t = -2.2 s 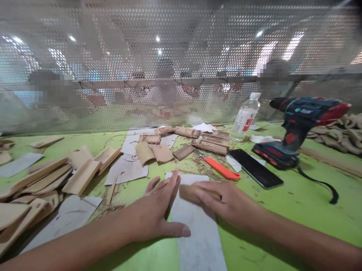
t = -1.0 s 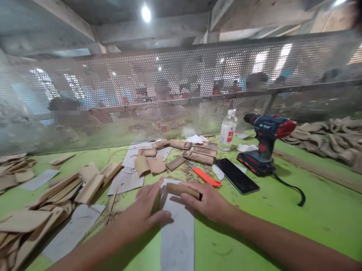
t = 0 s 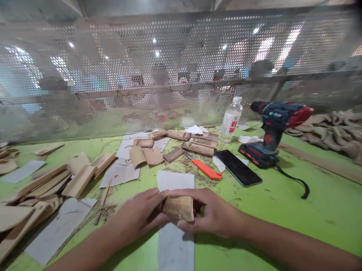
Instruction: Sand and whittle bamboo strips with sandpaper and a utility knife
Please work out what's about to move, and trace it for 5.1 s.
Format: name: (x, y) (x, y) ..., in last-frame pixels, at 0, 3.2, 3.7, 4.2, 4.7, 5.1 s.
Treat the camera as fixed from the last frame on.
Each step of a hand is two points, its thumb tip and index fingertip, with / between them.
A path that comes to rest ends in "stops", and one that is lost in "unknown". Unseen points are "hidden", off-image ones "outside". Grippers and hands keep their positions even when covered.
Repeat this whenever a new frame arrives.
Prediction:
small flat bamboo piece: (179, 208) (187, 194) (182, 207) (185, 213) (193, 205) (185, 192)
right hand: (178, 234)/(165, 197) (185, 205)/(177, 201) (179, 216)/(171, 209) (190, 199)/(184, 230) (194, 184)/(193, 222) (184, 192)/(179, 190)

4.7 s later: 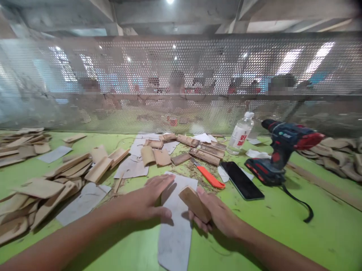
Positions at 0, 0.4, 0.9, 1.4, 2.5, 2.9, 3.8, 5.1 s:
small flat bamboo piece: (195, 205) (188, 194) (179, 191) (176, 203) (178, 193) (180, 186) (178, 201) (184, 181)
right hand: (198, 187)/(193, 220) (188, 193)/(183, 191) (177, 196)/(174, 185) (178, 200)/(173, 189) (178, 197)/(173, 189) (177, 198)/(171, 191) (180, 198)/(174, 191) (185, 171)/(186, 197)

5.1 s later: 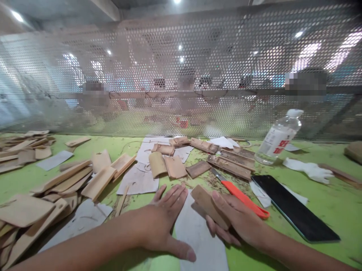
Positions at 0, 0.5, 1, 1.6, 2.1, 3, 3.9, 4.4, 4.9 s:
small flat bamboo piece: (210, 207) (209, 202) (210, 202) (205, 204) (203, 207) (217, 208) (206, 224) (208, 203) (205, 220)
left hand: (199, 265)/(186, 192) (204, 260)/(192, 193) (198, 195)/(194, 208) (202, 256)/(193, 188) (202, 255)/(193, 190) (201, 255)/(198, 194) (201, 256)/(194, 197) (201, 251)/(195, 196) (201, 251)/(191, 189)
right hand: (211, 191)/(213, 231) (203, 201)/(206, 213) (206, 206)/(203, 217) (206, 209)/(200, 204) (205, 219)/(198, 214) (212, 194)/(214, 216) (205, 218)/(194, 211) (206, 206)/(204, 202) (206, 219)/(198, 220)

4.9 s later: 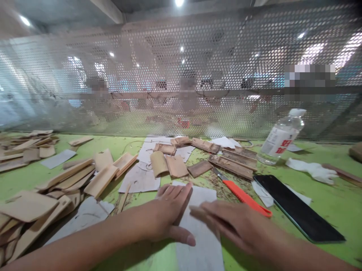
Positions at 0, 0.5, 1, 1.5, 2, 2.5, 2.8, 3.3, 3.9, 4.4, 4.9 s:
small flat bamboo piece: (206, 218) (206, 223) (212, 203) (215, 203) (210, 200) (209, 198) (211, 195) (211, 196) (205, 202) (207, 208) (211, 207)
left hand: (203, 248)/(192, 187) (201, 248)/(191, 187) (202, 249)/(192, 190) (204, 248)/(196, 196) (201, 248)/(192, 186) stops
right hand: (208, 216)/(199, 217) (207, 216)/(205, 225) (208, 191)/(218, 219) (207, 190)/(219, 216) (209, 200)/(199, 193) (207, 206)/(196, 204) (208, 207)/(196, 195) (208, 202)/(198, 195) (216, 218)/(201, 196) (210, 204)/(202, 204) (208, 211)/(204, 216)

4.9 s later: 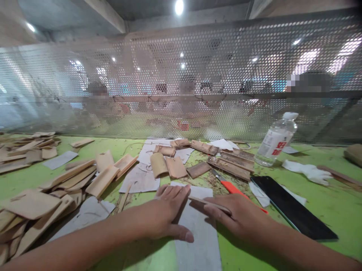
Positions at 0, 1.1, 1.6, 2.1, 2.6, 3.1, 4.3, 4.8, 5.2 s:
small flat bamboo piece: (209, 206) (209, 219) (207, 224) (208, 231) (224, 191) (213, 199) (207, 232) (205, 228) (210, 214)
left hand: (200, 248)/(191, 189) (199, 249)/(194, 196) (196, 249)/(193, 196) (197, 249)/(192, 195) (200, 250)/(193, 198) (201, 252)/(194, 194) (195, 250)/(191, 199) (195, 253)/(192, 198) unknown
right hand: (206, 210)/(202, 215) (208, 221)/(197, 218) (207, 223)/(197, 218) (207, 230)/(194, 226) (222, 177)/(228, 199) (207, 202)/(202, 201) (206, 224)/(199, 224) (206, 213)/(210, 223) (214, 209)/(210, 226)

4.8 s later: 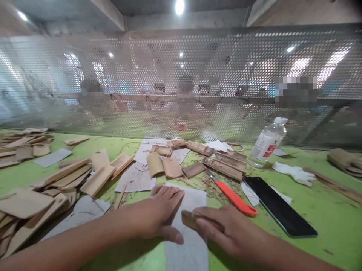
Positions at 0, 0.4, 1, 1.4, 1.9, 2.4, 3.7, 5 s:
small flat bamboo piece: (198, 224) (203, 211) (211, 217) (210, 218) (201, 198) (199, 200) (195, 200) (196, 214)
right hand: (199, 210)/(203, 220) (207, 206)/(203, 222) (217, 211)/(203, 227) (209, 207)/(201, 224) (199, 210)/(199, 212) (199, 211)/(196, 212) (202, 207)/(189, 206) (198, 213)/(191, 211)

